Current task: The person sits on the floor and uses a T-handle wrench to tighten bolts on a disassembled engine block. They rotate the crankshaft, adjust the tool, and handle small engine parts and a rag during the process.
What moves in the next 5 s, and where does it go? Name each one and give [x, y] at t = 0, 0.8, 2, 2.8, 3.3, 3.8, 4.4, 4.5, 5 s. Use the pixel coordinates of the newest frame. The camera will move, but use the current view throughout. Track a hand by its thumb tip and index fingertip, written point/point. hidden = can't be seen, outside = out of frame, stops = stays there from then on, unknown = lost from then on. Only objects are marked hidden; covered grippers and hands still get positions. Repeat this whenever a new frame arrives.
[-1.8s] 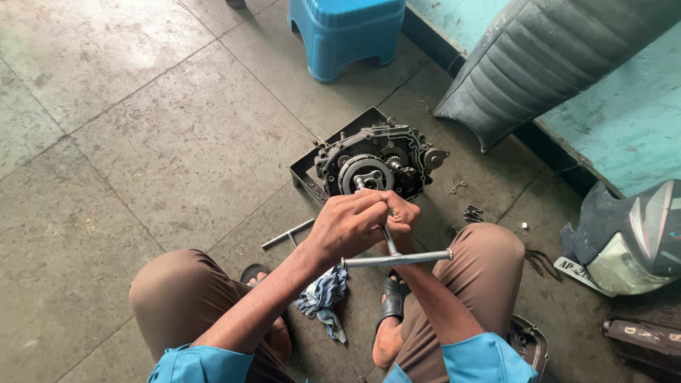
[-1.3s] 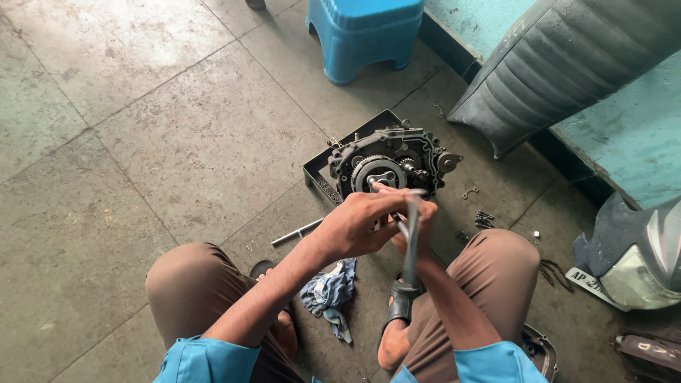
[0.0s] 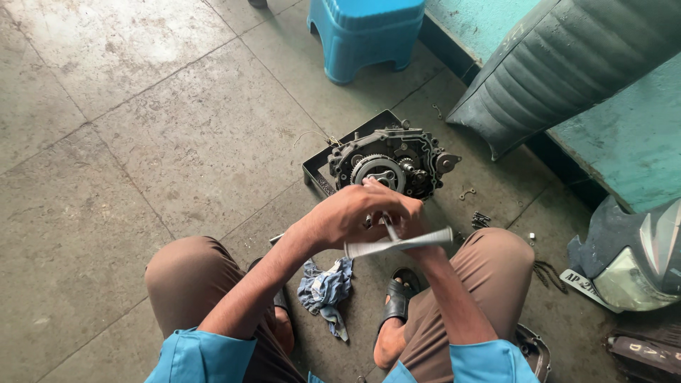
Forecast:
large steel T-handle wrench: [392, 234] [375, 218] [381, 227] [383, 222] [328, 192] [341, 206] [341, 202] [341, 203] [335, 195]
left hand: [388, 234]/[401, 222] [397, 218]/[371, 196] [390, 231]/[406, 217] [387, 221]/[384, 211] [364, 175]/[347, 174] [369, 196]/[353, 185] [369, 193]/[355, 183] [369, 194]/[356, 182] [362, 186]/[344, 178]
right hand: [375, 207]/[369, 186] [369, 207]/[379, 196] [368, 210]/[363, 185] [364, 184]/[375, 177] [369, 178]/[376, 176] [378, 177]/[380, 174] [376, 181]/[381, 176] [370, 174]/[381, 176] [371, 174]/[378, 180]

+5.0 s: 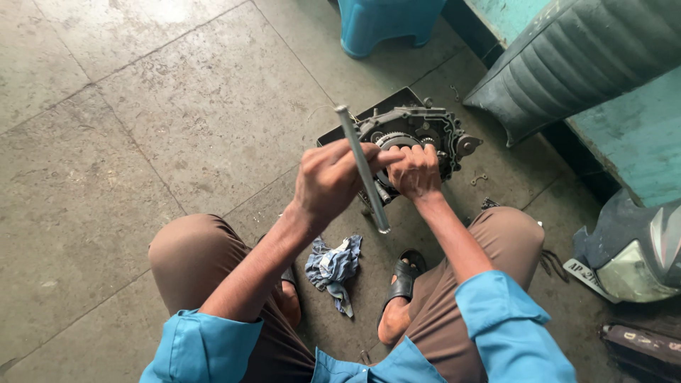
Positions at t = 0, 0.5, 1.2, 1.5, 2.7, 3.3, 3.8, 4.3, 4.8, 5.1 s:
large steel T-handle wrench: [363, 170] [365, 174] [346, 167] [304, 175] [291, 162] [251, 183] [249, 210] [256, 208] [261, 216] [261, 216]
square metal clutch lifter plate: hidden hidden [504, 121] [634, 168] hidden [445, 234] stops
blue and white rag: [333, 268] [333, 268] [333, 268] [333, 268] [333, 268] [333, 268] [333, 268] [333, 268] [342, 261] [370, 226]
left hand: [392, 162]/[373, 152] [391, 163]/[374, 156] [387, 156]/[365, 157] [357, 161]/[337, 159] [338, 159]/[324, 158] [282, 178]/[266, 176] [269, 191]/[267, 192] [273, 192]/[272, 196] [294, 208]/[290, 186] [383, 239]/[356, 160]
right hand: [390, 154]/[397, 160] [395, 156]/[395, 151] [532, 120]/[505, 112] [656, 173]/[640, 165] [465, 219]/[472, 233] [482, 211]/[484, 224] [482, 201]/[481, 207] [399, 231]/[393, 220] [355, 245]/[336, 246] [380, 203]/[361, 205]

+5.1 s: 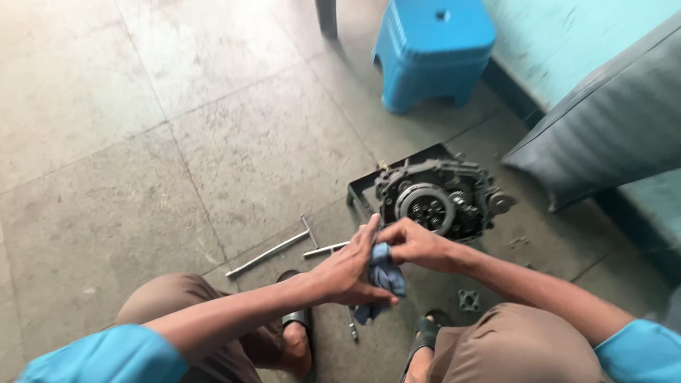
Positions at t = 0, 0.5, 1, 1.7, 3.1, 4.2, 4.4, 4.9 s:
blue and white rag: [381, 281] [395, 248] [446, 316] [368, 271] [351, 328] [345, 320] [344, 321] [339, 316]
bunch of dark clutch springs: [427, 212] [427, 212] [427, 212] [427, 212] [440, 216] [433, 215] [450, 220] [446, 229]
left hand: [389, 297]/[372, 214] [404, 241]/[411, 213] [448, 333]/[448, 314] [357, 233]/[364, 254] [406, 352]/[394, 344] [389, 345]/[386, 334] [385, 348]/[385, 334] [381, 346]/[381, 334]
right hand: [392, 259]/[374, 258] [434, 267]/[451, 262] [422, 340]/[414, 330] [386, 284]/[379, 267] [436, 218]/[441, 204] [421, 212]/[429, 206] [442, 206]/[443, 208] [423, 227]/[430, 215]

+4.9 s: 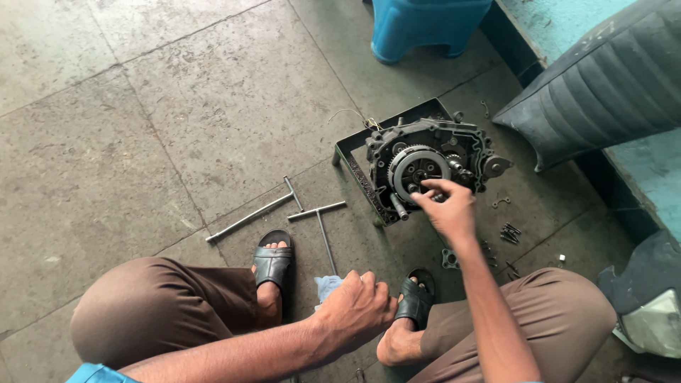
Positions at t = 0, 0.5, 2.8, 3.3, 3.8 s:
bunch of dark clutch springs: [438, 196] [422, 196] [472, 278] [476, 268] [473, 293]
right hand: [415, 194]/[423, 182] [408, 191]/[418, 188] [474, 275]/[474, 270] [467, 262]/[479, 262] [475, 287]/[476, 282]

